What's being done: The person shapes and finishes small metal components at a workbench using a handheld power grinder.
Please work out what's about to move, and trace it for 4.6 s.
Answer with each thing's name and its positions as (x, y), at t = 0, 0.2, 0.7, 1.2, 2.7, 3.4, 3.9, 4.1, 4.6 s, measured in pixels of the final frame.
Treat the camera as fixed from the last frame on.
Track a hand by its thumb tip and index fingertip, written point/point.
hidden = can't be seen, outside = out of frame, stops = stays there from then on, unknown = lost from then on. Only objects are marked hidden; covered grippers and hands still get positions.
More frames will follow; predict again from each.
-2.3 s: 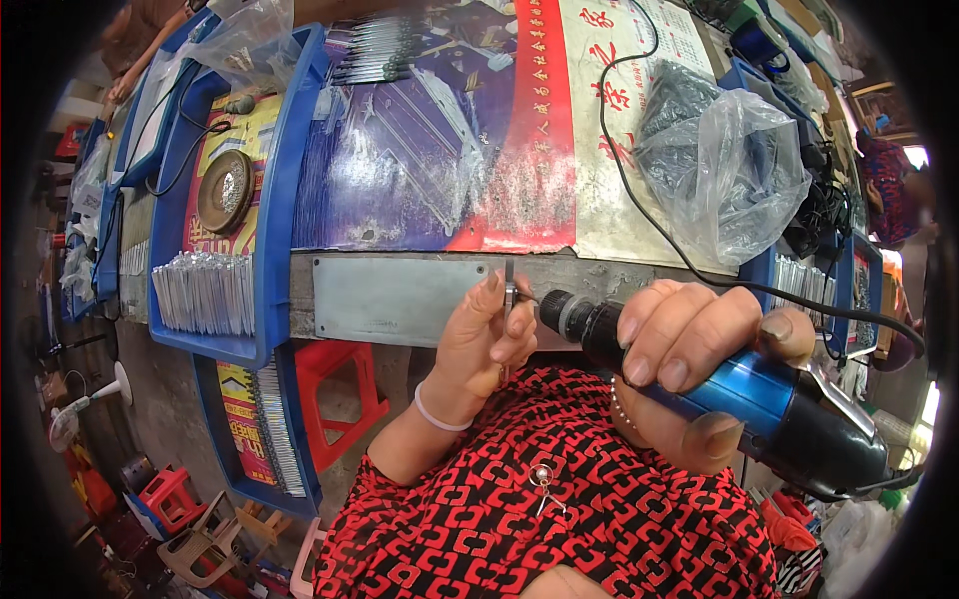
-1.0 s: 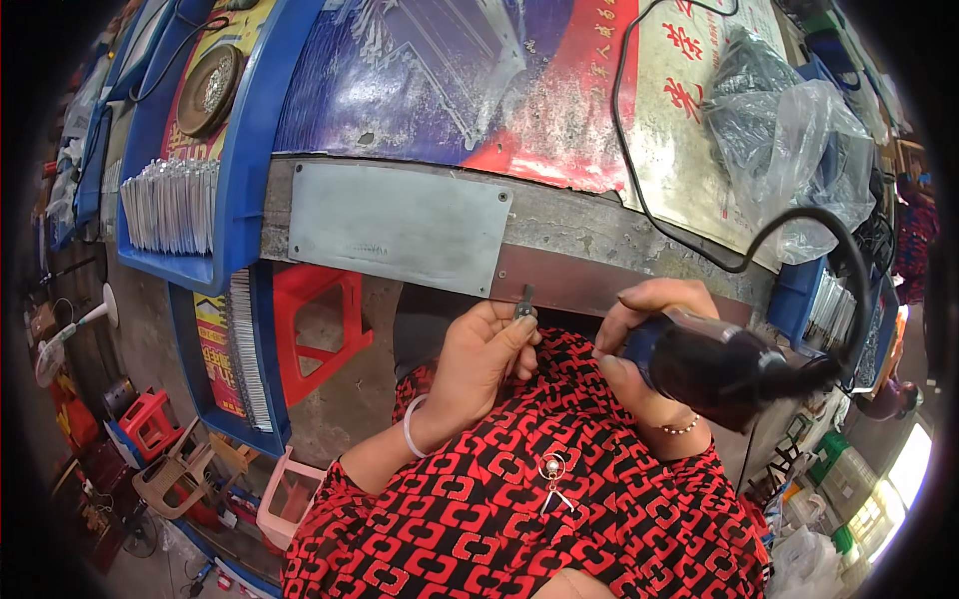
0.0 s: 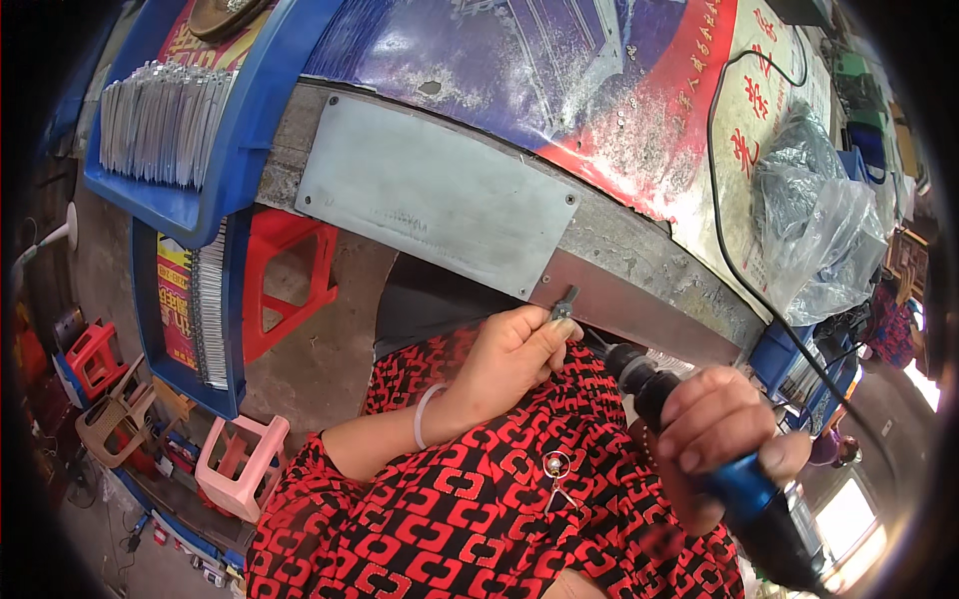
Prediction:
blue and black corded power tool: (727, 476) (695, 495) (690, 491) (685, 488) (700, 488) (687, 477) (749, 386) (690, 298) (690, 308)
metal drawing compass with black head: (562, 310) (565, 312) (565, 315) (566, 314) (567, 317) (566, 319) (567, 318) (586, 343) (602, 357)
left hand: (566, 325)/(579, 342) (568, 322)/(576, 346) (570, 328)/(569, 356) (571, 329)/(571, 354) (568, 330)/(577, 346) (570, 332)/(573, 357) (567, 319)/(575, 344) (589, 345)/(589, 359) (594, 359)/(592, 370)
right hand: (680, 529)/(775, 457) (646, 517)/(731, 477) (641, 513)/(717, 477) (625, 509)/(708, 464) (639, 513)/(728, 460) (612, 515)/(696, 437) (664, 425)/(727, 315) (639, 334)/(634, 276) (648, 347)/(633, 299)

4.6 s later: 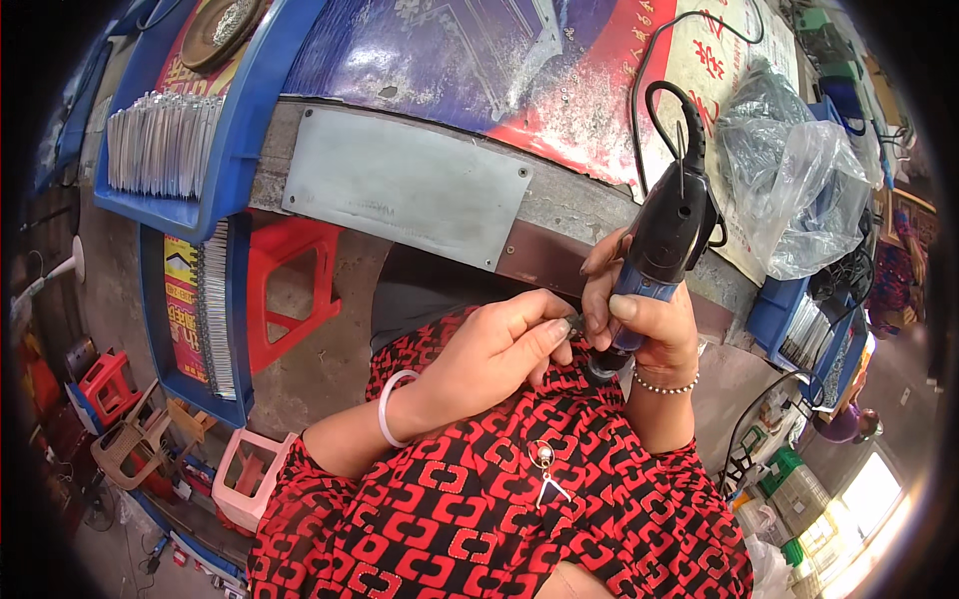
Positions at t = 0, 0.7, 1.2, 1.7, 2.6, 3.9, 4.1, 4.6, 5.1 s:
blue and black corded power tool: (658, 262) (655, 262) (645, 256) (667, 269) hidden (709, 275) (692, 267) (709, 263) (757, 368)
metal drawing compass with black head: (575, 323) (567, 325) (544, 323) (290, 268) (210, 231) (202, 251) (208, 247) hidden hidden
left hand: (569, 327)/(571, 340) (560, 322)/(573, 324) (560, 331)/(572, 298) (289, 282)/(298, 268) (216, 228)/(214, 229) (209, 258)/(206, 255) (215, 246)/(213, 246) (186, 278)/(191, 273) outside
right hand: (617, 305)/(599, 262) (618, 298)/(600, 261) (616, 281)/(592, 247) (634, 285)/(621, 217) unknown

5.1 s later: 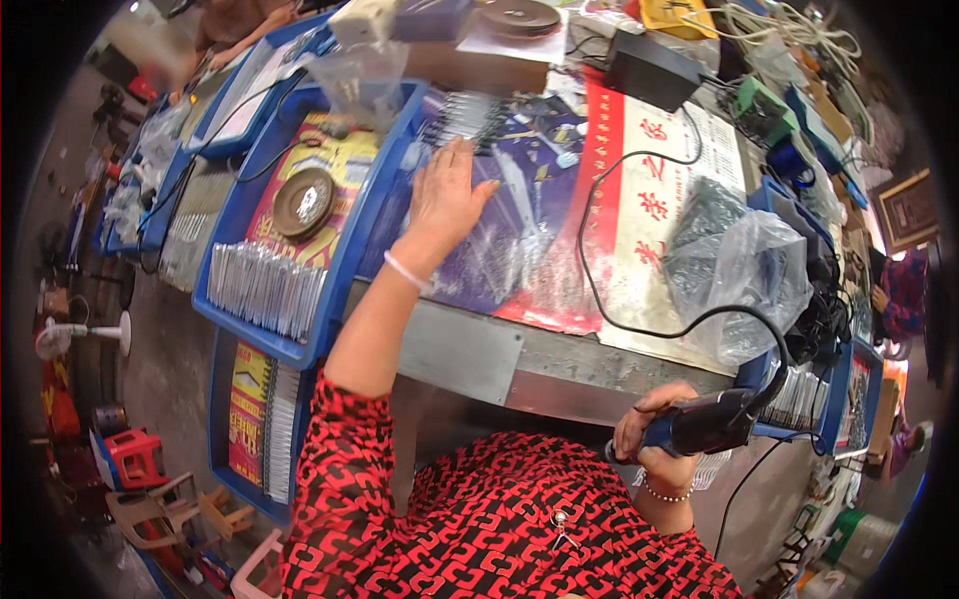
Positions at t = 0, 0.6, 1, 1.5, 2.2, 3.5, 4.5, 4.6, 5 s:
blue and black corded power tool: (686, 430) (700, 427) (699, 427) (747, 424) (662, 279) (695, 341) (685, 324) (689, 360) (692, 416)
metal drawing compass with black head: hidden (458, 166) (496, 213) (481, 237) (508, 380) (521, 342) (515, 349) (520, 352) (527, 351)
left hand: (488, 183)/(466, 142) (516, 221)/(493, 172) (490, 217)/(503, 196) (485, 248)/(480, 232) (507, 385)/(510, 372) (520, 324)/(533, 334) (515, 355)/(512, 354) (519, 352)/(517, 356) (513, 331)/(525, 351)
right hand: (638, 455)/(648, 401) (656, 447)/(667, 405) (651, 446)/(662, 406) (707, 429)/(715, 384) (621, 250)/(647, 222) (678, 343)/(712, 269) (642, 301)/(689, 259) (672, 370)/(701, 290) (702, 475)/(752, 359)

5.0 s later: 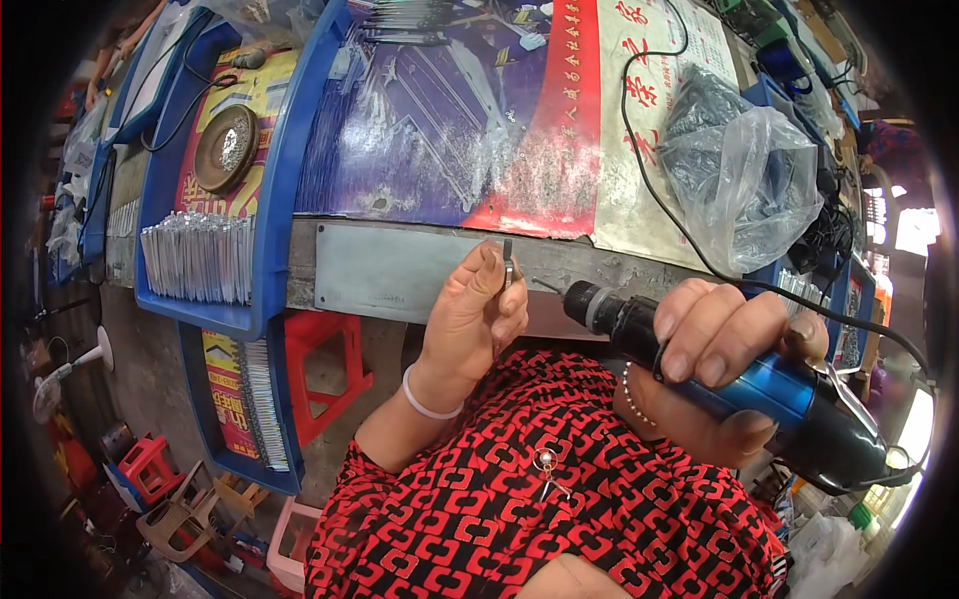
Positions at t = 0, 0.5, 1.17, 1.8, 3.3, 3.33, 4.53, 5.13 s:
blue and black corded power tool: (749, 383) (726, 406) (733, 419) (753, 412) (718, 376) (718, 374) (563, 302) (620, 415)
metal drawing compass with black head: (506, 274) (510, 288) (520, 290) (517, 286) (517, 351) (517, 350) (522, 337) (531, 334)
left hand: (485, 252)/(504, 274) (486, 258)/(526, 279) (495, 268)/(533, 283) (487, 269)/(529, 277) (519, 362)/(523, 352) (518, 360)/(523, 351) (526, 342)/(540, 362) (533, 344)/(550, 358)
right hand: (757, 461)/(826, 314) (717, 487)/(798, 338) (703, 503)/(797, 348) (737, 479)/(812, 364) (702, 393)/(734, 304) (698, 390)/(731, 303) (540, 341)/(541, 289) (600, 471)/(643, 378)

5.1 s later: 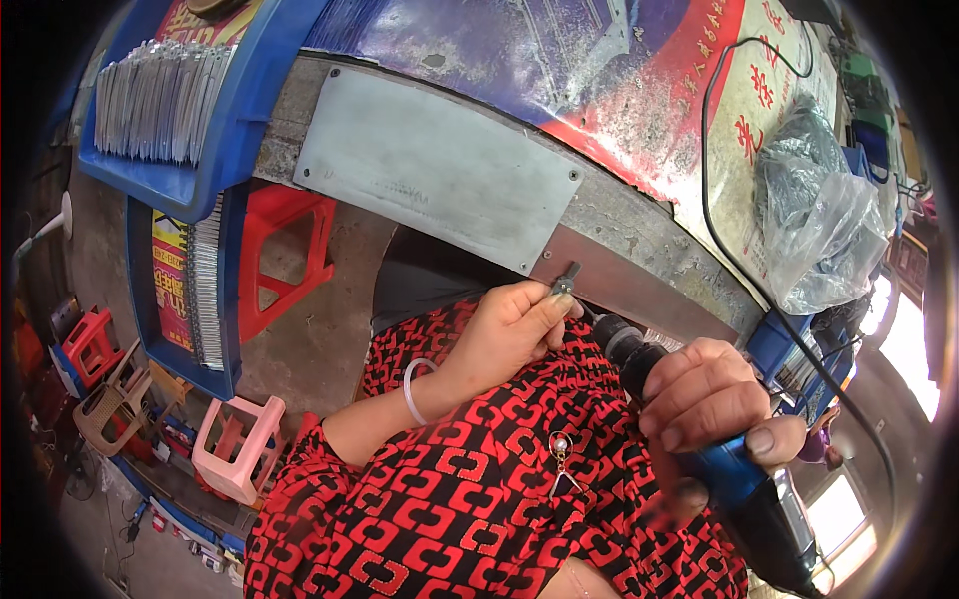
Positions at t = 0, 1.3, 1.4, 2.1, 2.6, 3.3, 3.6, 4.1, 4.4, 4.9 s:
blue and black corded power tool: (719, 464) (676, 468) (678, 469) (684, 471) (687, 469) (697, 279) (705, 282) (701, 281) (690, 271) (697, 278)
metal drawing compass with black head: (563, 286) (568, 292) (568, 290) (564, 288) (566, 291) (591, 314) (609, 320) (613, 319) (618, 317) (627, 314)
left hand: (564, 300)/(575, 320) (574, 306)/(573, 334) (572, 305)/(572, 329) (567, 301)/(572, 327) (568, 305)/(571, 330) (585, 311)/(585, 316) (601, 327)/(593, 322) (606, 316)/(605, 323) (612, 319)/(622, 313) (607, 310)/(617, 302)
right hand: (664, 515)/(769, 437) (606, 488)/(693, 436) (616, 513)/(704, 434) (624, 510)/(712, 438) (624, 504)/(706, 426) (654, 314)/(641, 255) (659, 324)/(641, 270) (673, 310)/(643, 255) (661, 312)/(639, 275) (671, 318)/(655, 280)

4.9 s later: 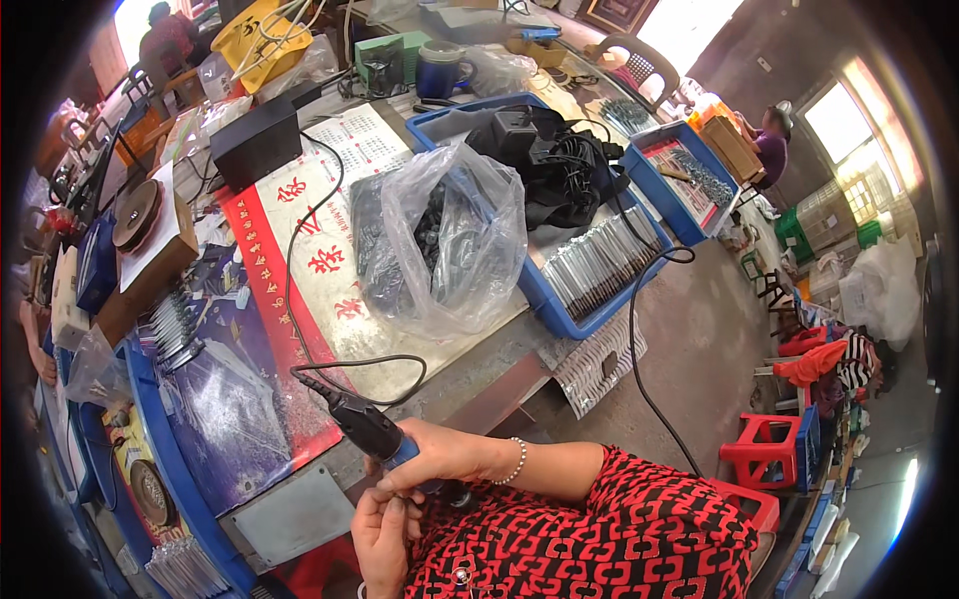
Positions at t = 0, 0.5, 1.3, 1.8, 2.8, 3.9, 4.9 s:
blue and black corded power tool: (387, 443) (387, 442) (420, 404) (368, 465) (381, 459) (431, 425) (435, 429)
metal drawing compass with black head: (393, 496) (391, 502) (376, 523) outside outside hidden hidden
left hand: (397, 498)/(401, 487) (398, 507)/(393, 492) (382, 537)/(386, 526) outside outside (393, 502)/(364, 494) (403, 527)/(391, 524)
right hand: (383, 488)/(375, 473) (383, 486)/(373, 474) (422, 431)/(396, 405) (365, 488)/(349, 456) (376, 488)/(365, 450) (425, 459)/(412, 442) (435, 468)/(417, 454)

